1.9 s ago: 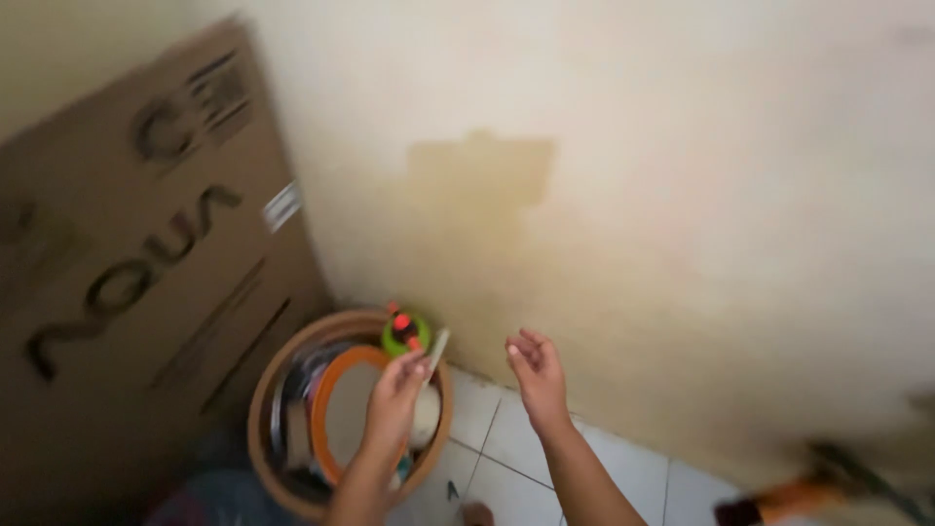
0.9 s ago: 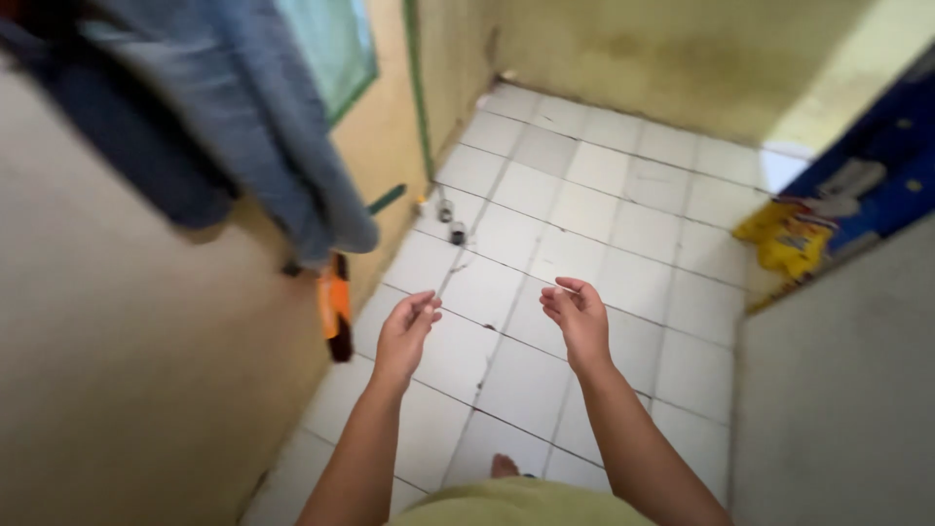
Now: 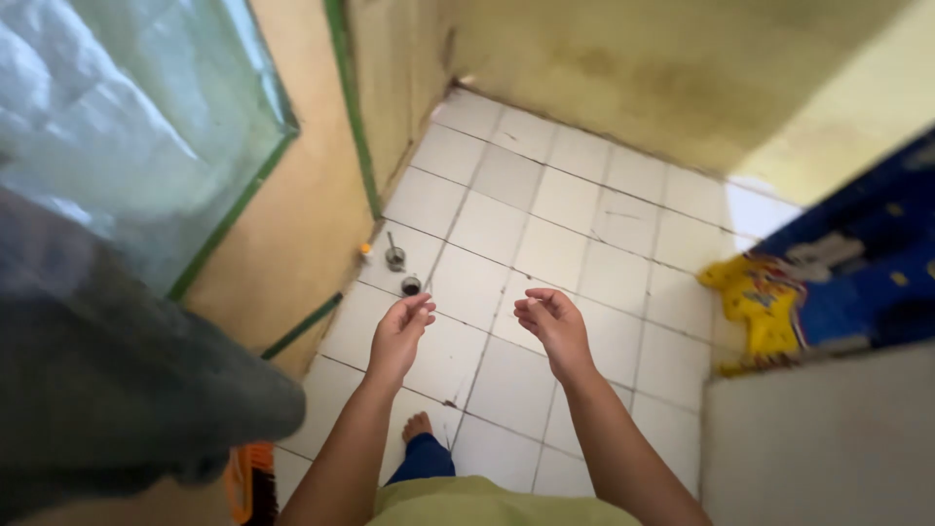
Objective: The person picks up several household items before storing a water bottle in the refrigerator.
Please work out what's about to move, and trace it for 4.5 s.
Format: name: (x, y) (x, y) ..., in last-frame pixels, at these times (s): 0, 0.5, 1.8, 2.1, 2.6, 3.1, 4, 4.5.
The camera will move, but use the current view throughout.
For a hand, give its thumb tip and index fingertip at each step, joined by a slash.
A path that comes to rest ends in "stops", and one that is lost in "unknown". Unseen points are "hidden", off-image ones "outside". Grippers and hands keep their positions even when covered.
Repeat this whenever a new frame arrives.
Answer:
glass mug with coffee dregs: (411, 286) (411, 286) (411, 286) (411, 286) (411, 286) (411, 286) (397, 290) (426, 272)
glass mug with spoon: (396, 259) (396, 259) (396, 259) (396, 259) (396, 259) (386, 265) (394, 277) (429, 257)
white bottle with orange cap: (365, 253) (365, 253) (365, 253) (365, 253) (365, 253) (365, 253) (365, 253) (383, 235)
left hand: (424, 310)/(429, 296) (367, 227)/(369, 218) (437, 199)/(426, 202) (440, 184)/(429, 189) (429, 255)/(425, 263) (403, 283)/(401, 293) (405, 276)/(409, 280) (440, 258)/(444, 263)
right hand: (532, 298)/(526, 293) (495, 196)/(488, 199) (439, 127)/(435, 135) (427, 127)/(424, 134) (412, 229)/(400, 224) (396, 268)/(374, 264) (370, 247)/(356, 250) (387, 235)/(378, 238)

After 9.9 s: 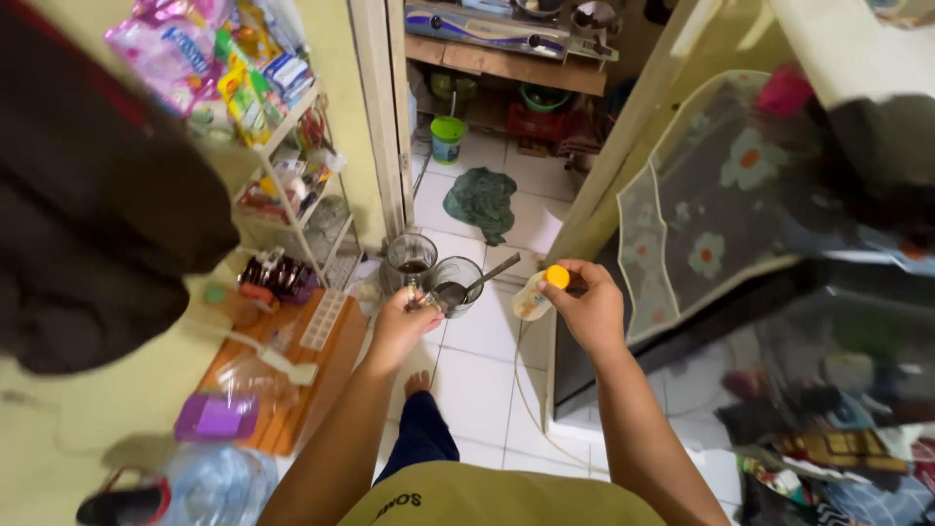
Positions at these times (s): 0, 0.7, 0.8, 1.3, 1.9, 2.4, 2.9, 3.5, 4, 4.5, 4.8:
glass mug with coffee dregs: (411, 262) (425, 106) (434, 100) (475, 43) (531, 6) outside (622, 4) (693, 41) (717, 47) (697, 124) (703, 173)
glass mug with spoon: (456, 286) (456, 127) (463, 122) (502, 58) (547, 25) (575, 20) (626, 24) (688, 62) (703, 68) (686, 142) (703, 190)
white bottle with orange cap: (541, 292) (531, 129) (536, 114) (562, 38) (587, 23) (617, 24) (675, 31) (745, 59) (737, 57) (713, 134) (669, 188)
left hand: (435, 307)/(430, 304) (438, 142)/(434, 144) (448, 137)/(442, 139) (490, 75)/(484, 76) (532, 36)/(527, 36) (558, 26)/(555, 26) (609, 29)/(606, 28) (669, 63)/(668, 61) (687, 68)/(686, 67) (672, 140)/(669, 138) (688, 189)/(687, 186)
right hand: (541, 284)/(558, 266) (531, 123)/(546, 115) (535, 107)/(550, 100) (561, 34)/(572, 28) (586, 18)/(599, 19) (619, 20)/(632, 23) (679, 25)/(692, 31) (745, 55)/(758, 62) (743, 51)/(756, 60) (713, 131)/(723, 140) (668, 186)/(676, 193)

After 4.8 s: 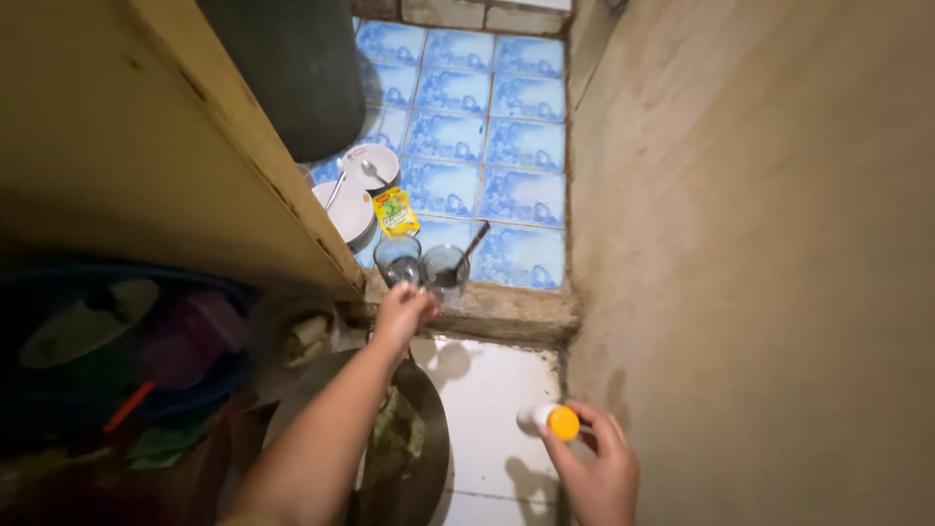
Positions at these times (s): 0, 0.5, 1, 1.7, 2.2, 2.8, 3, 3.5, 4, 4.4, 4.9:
glass mug with coffee dregs: (399, 262) (375, 237) (383, 242) (384, 243) (384, 242) (401, 268) (401, 268) (401, 268) (401, 268) hidden hidden
glass mug with spoon: (444, 270) (413, 232) (415, 242) (416, 248) (418, 248) (429, 262) (429, 262) (429, 262) (429, 262) (429, 262) hidden
white bottle with orange cap: (549, 421) (545, 378) (553, 374) (543, 351) (538, 345) (530, 371) (545, 435) hidden hidden hidden hidden
left hand: (428, 295)/(420, 297) (412, 249)/(403, 253) (412, 253)/(408, 248) (412, 262)/(412, 255) (406, 252)/(404, 245) (438, 330)/(437, 314) (447, 359)/(445, 333) outside unknown
right hand: (548, 427)/(570, 407) (549, 390)/(566, 367) (557, 384)/(575, 363) (547, 365)/(569, 346) (542, 354)/(565, 334) (523, 374)/(556, 355) (538, 432)/(581, 397) unknown

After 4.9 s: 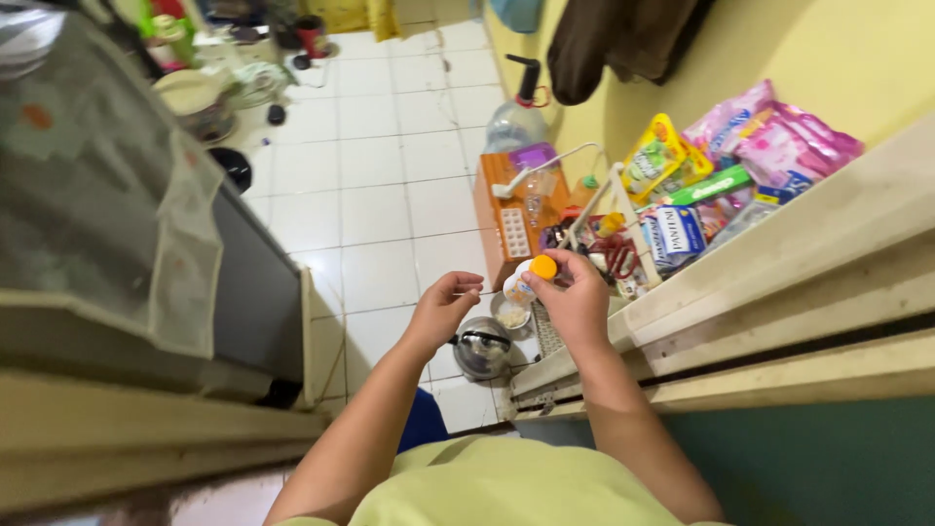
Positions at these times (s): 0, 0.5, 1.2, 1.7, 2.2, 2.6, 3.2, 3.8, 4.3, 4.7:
white bottle with orange cap: (529, 279) (565, 213) (631, 185) (669, 191) (662, 187) (655, 167) (654, 167) (654, 167) (654, 167) hidden
left hand: (477, 293)/(481, 281) (509, 196)/(517, 193) (506, 135)/(517, 135) (548, 145)/(559, 144) (555, 150)/(565, 151) (536, 161)/(545, 163) (515, 198)/(524, 202) (475, 104)/(484, 110) (440, 50)/(447, 57) (450, 47)/(457, 55)
right hand: (525, 275)/(542, 254) (565, 194)/(589, 188) (626, 164)/(645, 168) (665, 178)/(693, 170) (656, 179)/(681, 165) (635, 165)/(661, 151) (555, 236)/(564, 238) (498, 136)/(508, 138) (480, 97)/(489, 97) (480, 98)/(488, 103)

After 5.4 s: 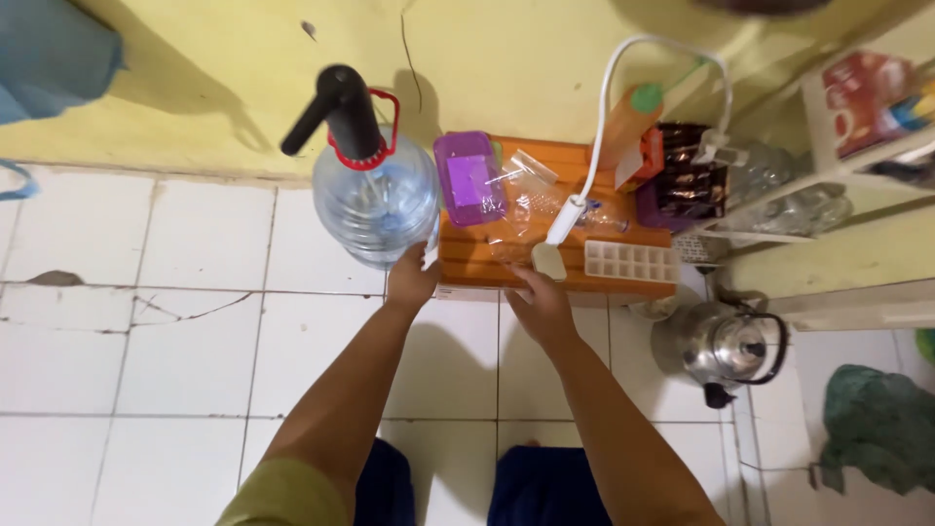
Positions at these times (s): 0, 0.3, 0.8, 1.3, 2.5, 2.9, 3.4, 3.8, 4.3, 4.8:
purple plastic container: (469, 177) (484, 169) (490, 150) (480, 149) (476, 235) (481, 234) (464, 232) (463, 227) (441, 225) (418, 226)
small clear plastic bottle: (587, 212) (587, 212) (587, 212) (587, 212) (591, 201) (657, 134) (646, 118) (648, 125) (631, 142) (631, 142)
clear plastic wrapper: (522, 202) (522, 202) (522, 202) (522, 202) (522, 202) (522, 202) (522, 202) (522, 202) (522, 202) (504, 174)
left hand: (440, 260)/(424, 241) (479, 218)/(461, 184) (481, 185)/(450, 165) (470, 176)/(457, 169) (443, 267)/(449, 259) (448, 264)/(455, 256) (433, 266)/(438, 256) (431, 263)/(437, 253) (412, 263)/(418, 254) (390, 266)/(396, 255)
right hand: (507, 294)/(514, 268) (503, 265)/(511, 237) (494, 265)/(516, 228) (497, 269)/(514, 230) (596, 223)/(601, 194) (617, 157)/(617, 149) (610, 155)/(598, 126) (626, 161)/(622, 128) (525, 225)/(542, 186) (492, 182)/(499, 188)

